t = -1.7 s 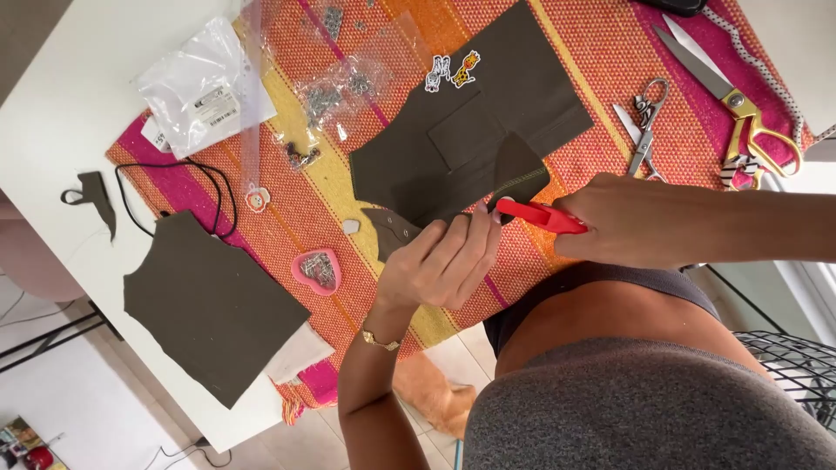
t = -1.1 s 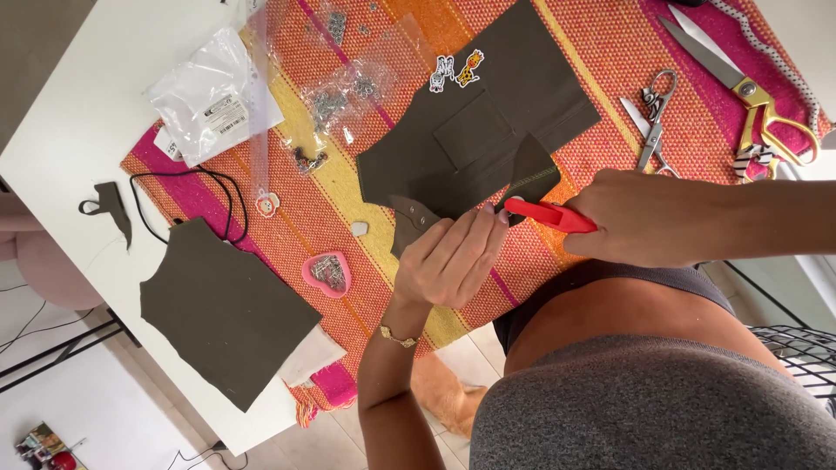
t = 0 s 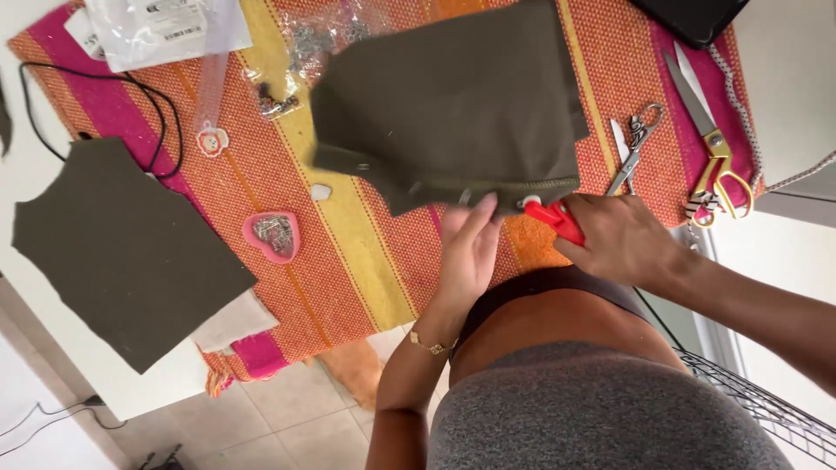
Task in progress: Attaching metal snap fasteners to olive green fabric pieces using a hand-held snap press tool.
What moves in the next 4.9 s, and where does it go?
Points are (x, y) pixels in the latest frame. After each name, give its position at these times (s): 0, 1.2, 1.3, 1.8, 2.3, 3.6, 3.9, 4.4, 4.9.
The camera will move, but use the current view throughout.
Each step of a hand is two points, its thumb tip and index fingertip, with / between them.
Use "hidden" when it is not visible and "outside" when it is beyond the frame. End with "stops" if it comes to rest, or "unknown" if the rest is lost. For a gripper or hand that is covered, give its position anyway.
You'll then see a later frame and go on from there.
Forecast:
red snap press pliers: (553, 218) (543, 188) (541, 186) (553, 206) (533, 213) stops
olive fabric piece with a row of snaps: (444, 111) (455, 122) (453, 121) (453, 120) (456, 116) (448, 168) (443, 166) (443, 151) (444, 150)
left hand: (492, 205)/(489, 181) (518, 191)/(515, 182) (520, 186)/(517, 177) (511, 182)/(510, 174) (508, 178)/(510, 177) (513, 186)/(508, 178) (506, 185)/(494, 164) (511, 181)/(508, 174) (510, 180)/(504, 173)
right hand: (557, 236)/(576, 221) (557, 215)/(556, 220) (558, 216)/(559, 223) (568, 240)/(577, 225) (540, 233)/(548, 209) (537, 165)/(529, 167) (528, 169)/(519, 168) (529, 173)/(521, 173) (528, 174)/(520, 175)

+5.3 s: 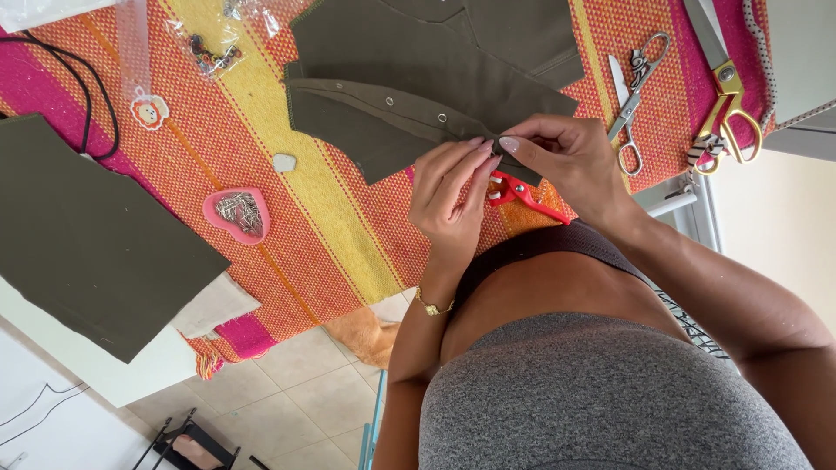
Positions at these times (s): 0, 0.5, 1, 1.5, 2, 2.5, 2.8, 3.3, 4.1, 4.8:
olive fabric piece with a row of snaps: (418, 117) (419, 115) (423, 112) (428, 111) (439, 115) (455, 214) (490, 239) (489, 240) (492, 245) (503, 242)
left hand: (497, 153)/(490, 147) (500, 153)/(494, 144) (500, 153)/(495, 145) (500, 154)/(494, 149) (523, 161)/(501, 117) (536, 211)/(542, 190) (547, 255)/(562, 253) (574, 274)/(563, 257) (533, 284)/(544, 280) (554, 280)/(563, 295)
right hand: (514, 144)/(504, 146) (515, 144)/(504, 145) (510, 144)/(501, 147) (508, 148)/(499, 152) (511, 159)/(512, 149) (562, 221)/(567, 191) (580, 251)/(596, 255) (565, 256)/(558, 256) (560, 266)/(554, 262) (571, 268)/(555, 253)

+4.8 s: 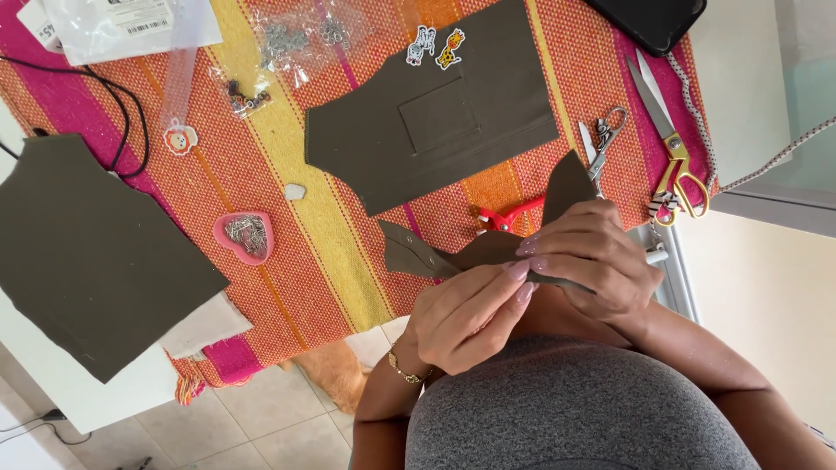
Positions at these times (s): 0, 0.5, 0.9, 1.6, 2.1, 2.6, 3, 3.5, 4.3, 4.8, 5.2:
red snap press pliers: (506, 222) (506, 222) (506, 222) (506, 222) (506, 222) (506, 222) (506, 222) (505, 229) (511, 109) stops
olive fabric piece with a row of snaps: (490, 249) (492, 259) (507, 246) (553, 148) (333, 207) (408, 215) (413, 200) (414, 199) (417, 198) (420, 195) (424, 185)
small silver scissors with a striped bow: (600, 151) (600, 151) (600, 151) (600, 151) (600, 151) (600, 151) (600, 151) (600, 151) (600, 151) (568, 146) (504, 160)
left hand: (530, 276)/(537, 290) (525, 293)/(542, 302) (534, 292)/(529, 303) (410, 224)/(415, 209) (406, 277)/(399, 274) (474, 244)/(478, 215) (469, 221)/(486, 194) (467, 214)/(486, 193) (467, 223)/(476, 200) (457, 207)/(485, 192) (463, 199)/(486, 183)
right hand: (545, 275)/(532, 264) (554, 282)/(550, 270) (558, 288)/(560, 283) (573, 171)/(566, 168) (482, 238)/(472, 232) (490, 205)/(492, 195) (512, 193)/(499, 191) (524, 213)/(509, 211) (590, 141)/(619, 137) (593, 195)/(597, 185) (530, 204)/(536, 228)

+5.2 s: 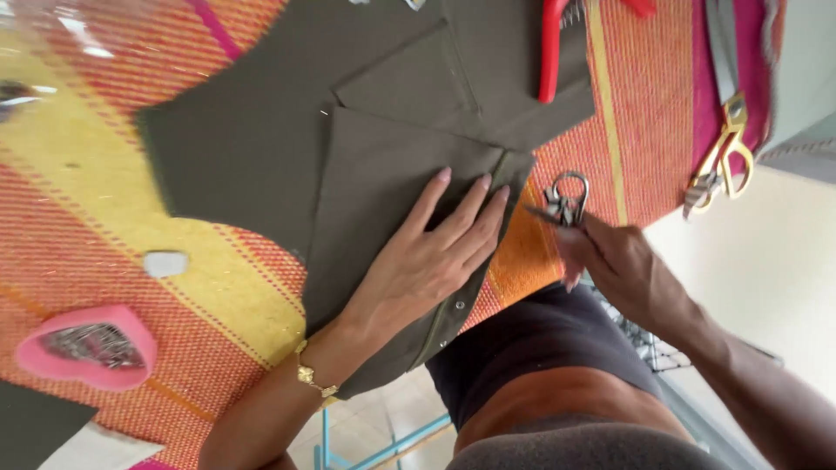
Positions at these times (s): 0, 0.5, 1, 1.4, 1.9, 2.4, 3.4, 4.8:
small silver scissors with a striped bow: (567, 215) (542, 205) (534, 202) (530, 200) (536, 193) (513, 191) (534, 218) (530, 232)
left hand: (465, 241)/(498, 212) (468, 236)/(500, 208) (469, 238)/(499, 213) (472, 224)/(498, 211) (474, 229)/(492, 217) (461, 228)/(491, 218) (478, 231)/(493, 218) (474, 229)/(498, 216)
right hand: (564, 237)/(573, 267) (551, 225)/(571, 239) (546, 220)/(565, 225) (542, 219)/(555, 212) (547, 218)/(563, 203) (534, 204)/(580, 183) (538, 241)/(536, 260) (531, 251)/(538, 273)

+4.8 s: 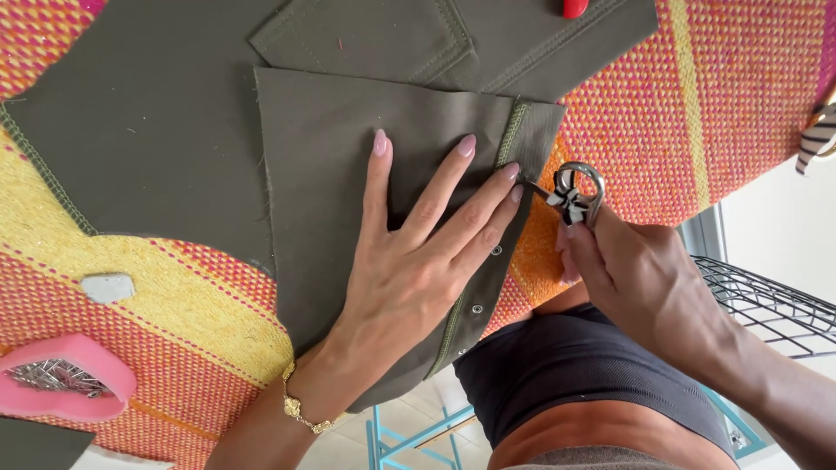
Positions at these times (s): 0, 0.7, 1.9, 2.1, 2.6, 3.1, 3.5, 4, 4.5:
olive fabric piece with a row of snaps: (379, 209) (383, 211) (381, 192) (382, 189) (380, 188) (381, 185) (374, 183) (382, 182) (379, 203)
small silver scissors with a striped bow: (571, 204) (578, 194) (613, 175) (607, 180) (640, 152) (608, 186) (594, 188) (707, 205) (735, 65)
left hand: (486, 209)/(520, 187) (483, 212)/(516, 191) (470, 216)/(506, 175) (477, 218)/(506, 177) (482, 215)/(501, 171) (482, 209)/(499, 172) (483, 207)/(500, 161) (479, 203)/(508, 170) (450, 202)/(536, 170)
right hand: (575, 229)/(586, 257) (606, 138)/(595, 148) (603, 146)/(613, 134) (607, 145)/(619, 145) (639, 139)/(632, 141) (592, 212)/(604, 222) (594, 217)/(601, 165) (672, 224)/(646, 256) (720, 102)/(753, 56)

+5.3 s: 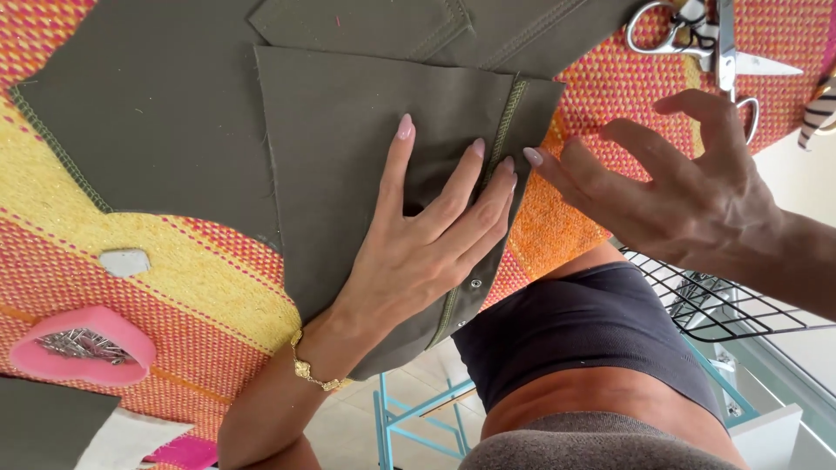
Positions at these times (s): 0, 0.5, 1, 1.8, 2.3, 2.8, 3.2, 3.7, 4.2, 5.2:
olive fabric piece with a row of snaps: (385, 189) (385, 202) (386, 210) (396, 202) (406, 243) outside hidden outside outside outside
left hand: (490, 196)/(508, 173) (499, 192)/(506, 184) (484, 189)/(503, 188) (471, 188)/(527, 131) (526, 272)/(531, 130) unknown
right hand: (560, 148)/(534, 145) (601, 165)/(536, 149) (591, 192)/(574, 159) (548, 153)/(537, 162) (544, 205)/(532, 207) outside unknown

